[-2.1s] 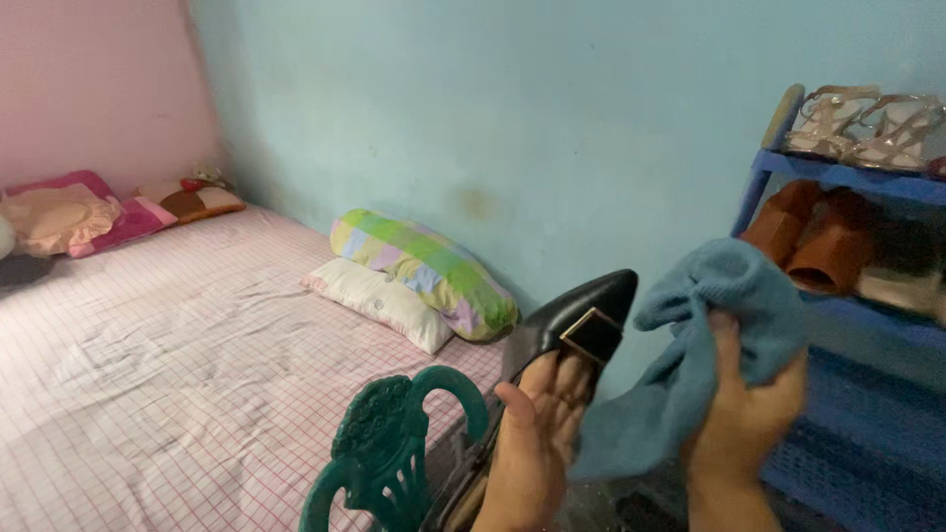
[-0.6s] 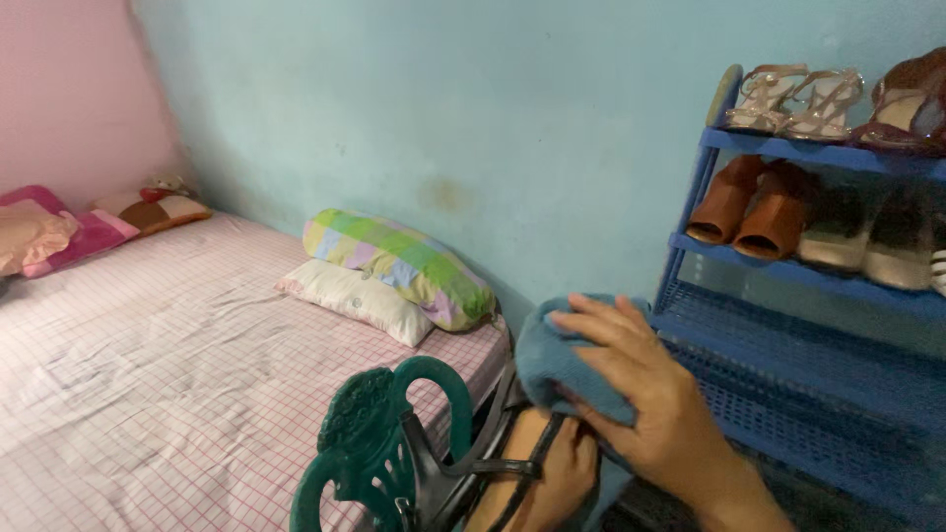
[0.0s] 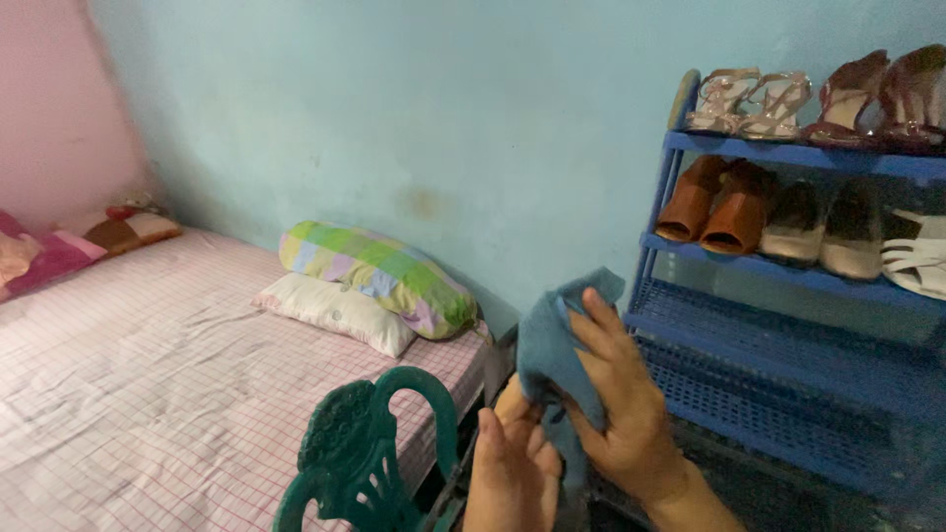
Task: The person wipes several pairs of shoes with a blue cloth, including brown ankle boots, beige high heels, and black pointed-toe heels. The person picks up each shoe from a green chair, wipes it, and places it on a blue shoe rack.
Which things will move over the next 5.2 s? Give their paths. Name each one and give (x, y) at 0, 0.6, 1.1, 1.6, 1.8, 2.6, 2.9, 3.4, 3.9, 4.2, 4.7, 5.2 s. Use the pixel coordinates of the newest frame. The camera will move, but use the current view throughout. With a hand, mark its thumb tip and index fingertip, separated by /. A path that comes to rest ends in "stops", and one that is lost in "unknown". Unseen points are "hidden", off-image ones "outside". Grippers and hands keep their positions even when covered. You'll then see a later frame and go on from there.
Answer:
blue cloth: (556, 355) (583, 333) (558, 365) (543, 440) (594, 343) (614, 325) (583, 363) (585, 359) (674, 333) (558, 383) (563, 398) (554, 359)
black pointed-toe heel with gold buckle: (500, 377) (521, 338) (505, 319) (492, 298) (519, 292) (528, 387) (502, 413) (518, 390) (560, 342) (515, 306) (504, 303) (485, 279)
left hand: (476, 400)/(545, 349) (511, 365)/(552, 336) (456, 351)/(510, 306) (405, 321)/(464, 276) (455, 339)/(522, 297) (605, 415)/(621, 369) (557, 471)/(568, 441) (604, 411)/(625, 370) (585, 414)/(575, 361) (436, 419)/(511, 336) (418, 370)/(495, 301) (403, 344)/(467, 277)
right hand: (552, 381)/(560, 334) (586, 330)/(605, 275) (562, 350)/(577, 300) (563, 429)/(577, 374) (601, 330)/(624, 282) (623, 365)/(625, 319) (596, 435)/(561, 407) (612, 396)/(606, 350) (663, 325)/(689, 272) (569, 432)/(570, 376) (574, 402)/(576, 342) (566, 386)/(583, 327)

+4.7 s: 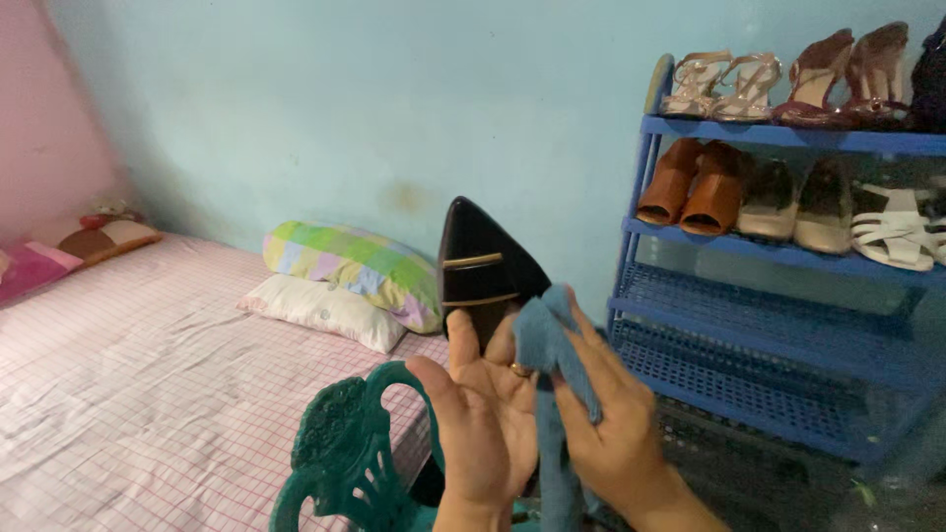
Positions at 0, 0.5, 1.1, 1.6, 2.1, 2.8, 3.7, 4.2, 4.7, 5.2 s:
blue cloth: (550, 377) (539, 340) (548, 445) (571, 430) (566, 425) (525, 442) (574, 443) (576, 459) (583, 450) (540, 469)
black pointed-toe heel with gold buckle: (488, 288) (468, 266) (423, 267) (478, 271) (452, 290) (407, 310) (502, 353) (509, 357) (516, 359) (483, 341)
left hand: (407, 357)/(479, 287) (391, 334)/(450, 265) (313, 310)/(348, 254) (405, 312)/(412, 272) (513, 313)/(493, 308) (439, 314)/(448, 313) (466, 343)/(504, 327) (471, 355)/(505, 341) (482, 361)/(519, 354) (462, 350)/(492, 339)
right hand: (560, 380)/(560, 322) (552, 365)/(565, 308) (588, 343)/(548, 329) (572, 310)/(562, 302) (553, 330)/(566, 316) (520, 409)/(518, 369) (554, 350)/(534, 323) (555, 372)/(544, 337) (579, 366)/(569, 323) (538, 404)/(534, 363)

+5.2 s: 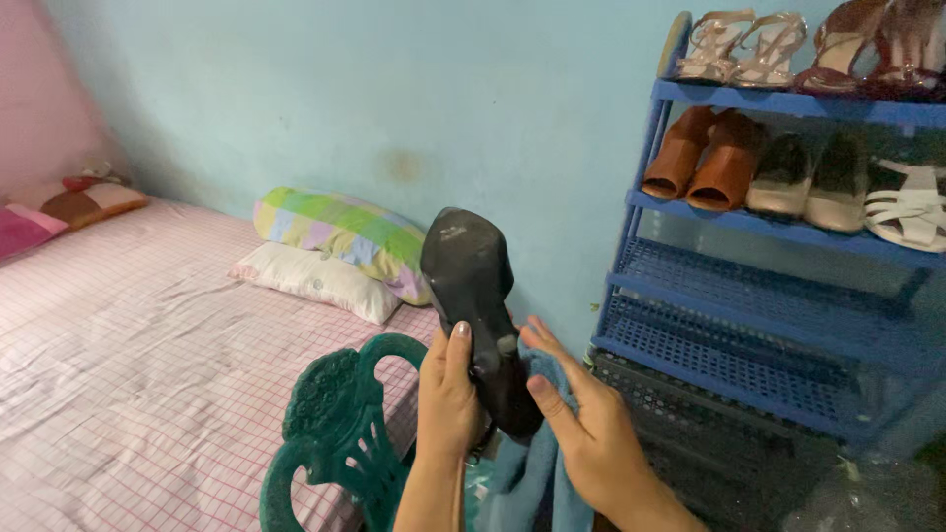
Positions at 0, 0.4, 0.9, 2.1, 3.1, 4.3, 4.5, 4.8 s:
blue cloth: (540, 451) (532, 458) (557, 455) (625, 299) (520, 317) (586, 277) (576, 287) (530, 312)
black pointed-toe heel with gold buckle: (480, 318) (484, 302) (515, 299) (517, 323) (509, 331) (533, 259) (524, 274) (494, 304)
left hand: (458, 327)/(489, 315) (487, 328)/(500, 322) (468, 332)/(496, 315) (477, 291)/(527, 290) (477, 303)/(492, 278) (510, 290)/(523, 265) (504, 300)/(517, 276) (456, 297)/(512, 291)
right hand: (538, 385)/(534, 341) (535, 382)/(553, 340) (602, 359)/(574, 353) (696, 249)/(655, 235) (552, 364)/(516, 308) (515, 314)/(536, 239) (509, 332)/(533, 268) (532, 400)/(515, 323)

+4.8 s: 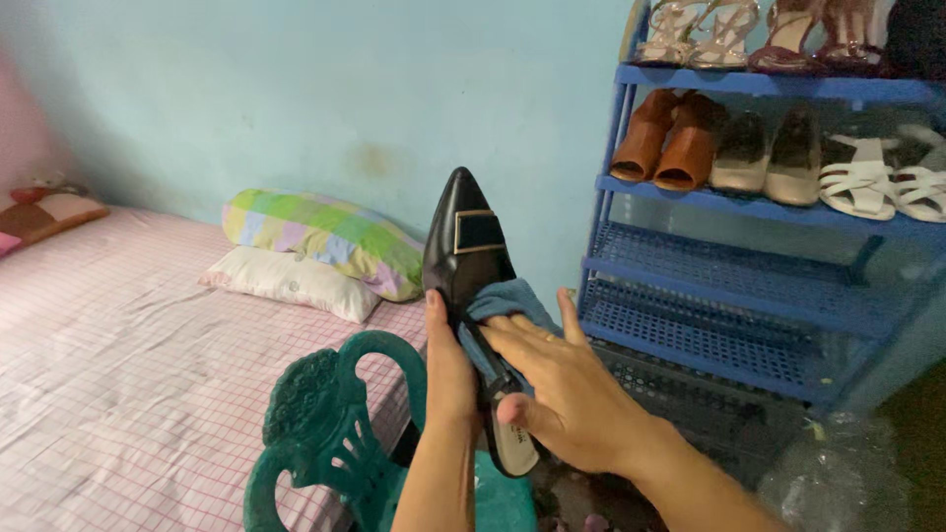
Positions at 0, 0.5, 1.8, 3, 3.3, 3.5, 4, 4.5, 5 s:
blue cloth: (506, 310) (536, 269) (620, 312) (710, 345) (719, 382) (766, 383) (728, 353) (749, 375) (805, 373)
black pointed-toe heel with gold buckle: (473, 303) (502, 262) (572, 219) (668, 233) (670, 243) (665, 238) (697, 210) (672, 230) (650, 242)
left hand: (434, 298)/(491, 288) (467, 291)/(520, 284) (516, 211)/(553, 213) (602, 230)/(635, 231) (602, 240)/(636, 238) (593, 231)/(626, 229) (641, 219)/(642, 216) (610, 220)/(615, 218) (579, 229)/(608, 231)
right hand: (509, 402)/(493, 322) (503, 326)/(494, 272) (632, 365)/(600, 317) (712, 359)/(723, 335) (727, 369)/(736, 341) (769, 342)/(770, 324) (706, 296)/(718, 267) (723, 334)/(726, 313) (793, 323)/(784, 306)

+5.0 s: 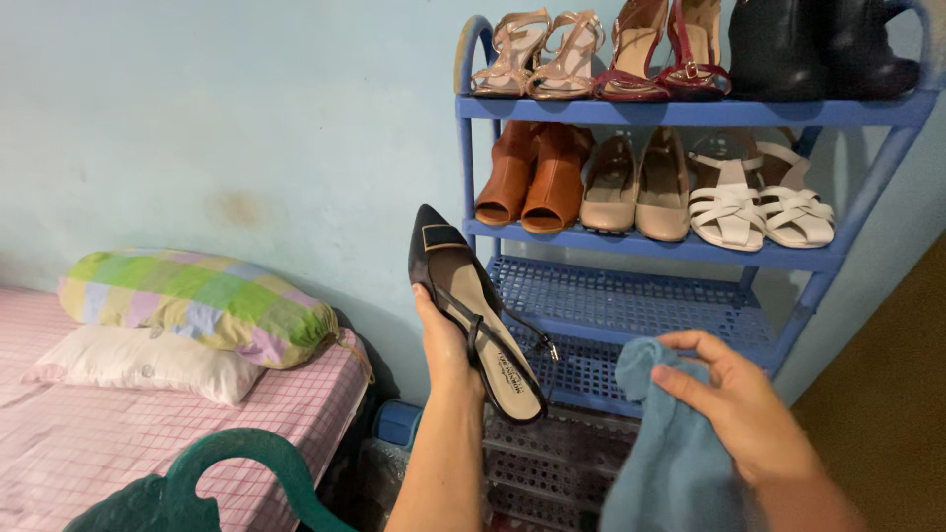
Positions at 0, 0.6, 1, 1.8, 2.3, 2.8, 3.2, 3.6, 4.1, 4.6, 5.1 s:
blue cloth: (668, 443) (584, 457) (616, 415) (623, 345) (578, 342) (534, 347) (464, 447) outside outside outside (134, 530)
black pointed-toe heel with gold buckle: (476, 313) (499, 304) (541, 299) (541, 293) (504, 281) (491, 263) stops
black pointed-toe heel with gold buckle: hidden hidden hidden hidden hidden outside outside outside outside outside (252, 434)
left hand: (413, 291)/(456, 282) (451, 299)/(452, 291) (486, 287)/(494, 272) (504, 322)/(513, 323) (484, 305)/(489, 303) (484, 324)/(503, 330) (433, 430)/(446, 427) outside outside outside outside/(230, 518)
right hand: (649, 383)/(642, 358) (581, 364)/(580, 349) (617, 326)/(609, 323) (634, 285)/(628, 291) (580, 284)/(571, 287) (527, 289)/(515, 287) (444, 393)/(439, 384) outside outside outside outside

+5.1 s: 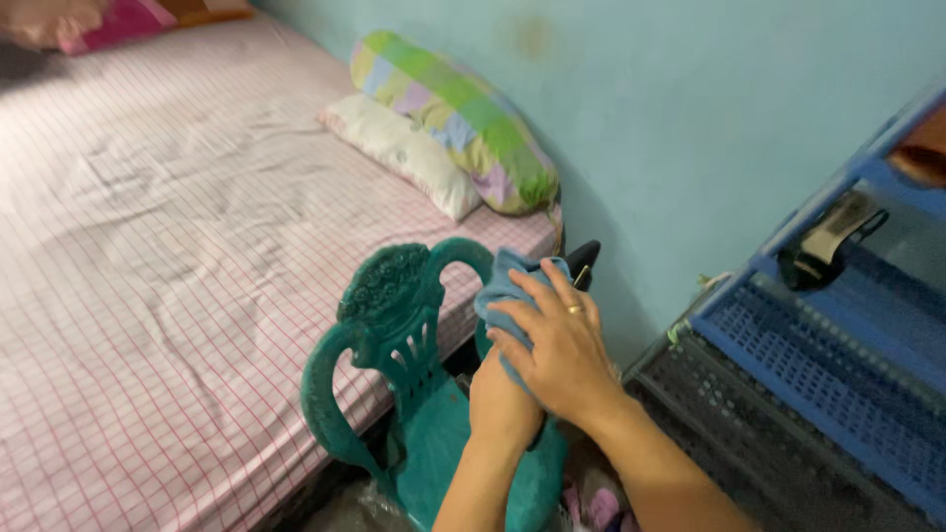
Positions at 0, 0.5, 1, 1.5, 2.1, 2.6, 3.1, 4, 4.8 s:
blue cloth: (510, 296) (662, 270) (733, 289) (711, 317) (819, 256) (758, 310) (799, 327) (787, 329) (732, 338)
black pointed-toe heel with gold buckle: (576, 273) (618, 345) (653, 339) (806, 237) (674, 318) (660, 329) (647, 330) (710, 231) (611, 262)
left hand: (548, 362)/(538, 332) (636, 358)/(602, 313) (684, 384)/(657, 325) (680, 373)/(671, 320) (698, 359)/(666, 299) (732, 359)/(699, 279) (671, 355)/(662, 315) (666, 369)/(644, 299) (598, 290)/(620, 277)
right hand: (492, 341)/(496, 310) (690, 202)/(706, 186) (813, 166)/(809, 150) (721, 285)/(774, 244) outside/(937, 122) (774, 190)/(847, 93) (857, 249)/(840, 208) (622, 352)/(615, 293) (841, 287)/(812, 240)

